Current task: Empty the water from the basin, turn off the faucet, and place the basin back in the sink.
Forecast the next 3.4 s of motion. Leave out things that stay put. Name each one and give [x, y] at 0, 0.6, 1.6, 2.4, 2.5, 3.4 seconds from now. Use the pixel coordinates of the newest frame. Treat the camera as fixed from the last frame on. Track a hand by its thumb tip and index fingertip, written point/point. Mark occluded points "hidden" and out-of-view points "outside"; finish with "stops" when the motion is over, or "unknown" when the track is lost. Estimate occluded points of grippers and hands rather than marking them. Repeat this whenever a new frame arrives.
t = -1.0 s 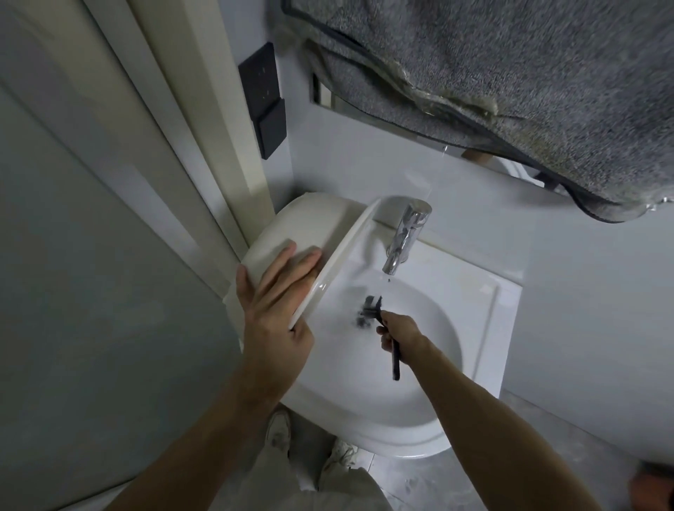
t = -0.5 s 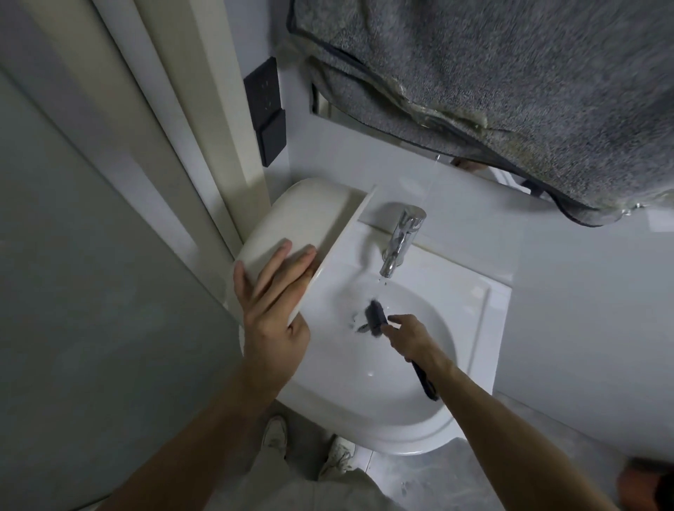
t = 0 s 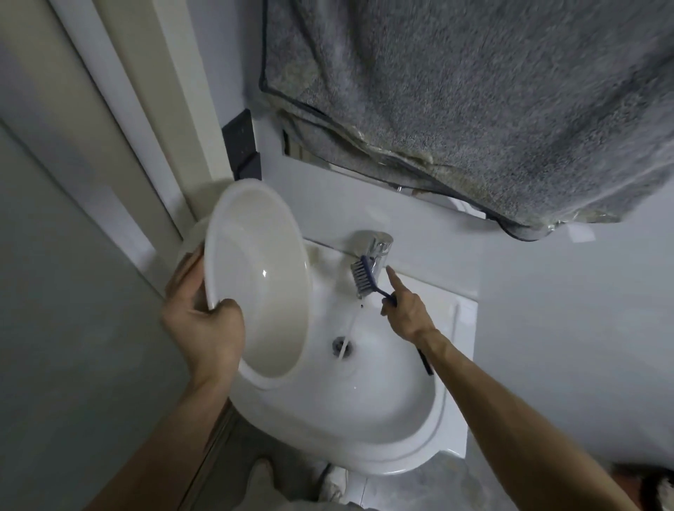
white plastic basin: [253, 282] [262, 263] [302, 287] [289, 373] [298, 382] [335, 359]
dark blue scrub brush: [391, 302] [380, 298] [421, 301] [428, 309] stops
left hand: [231, 305]/[215, 247] [248, 309]/[243, 246] [273, 328]/[264, 259] [213, 389]/[212, 347] [225, 386]/[224, 357] [263, 364]/[269, 353]
right hand: [388, 300]/[390, 267] [383, 304]/[370, 262] [427, 304]/[419, 303] [384, 384]/[376, 385] [396, 391]/[392, 401] [398, 388]/[399, 382]

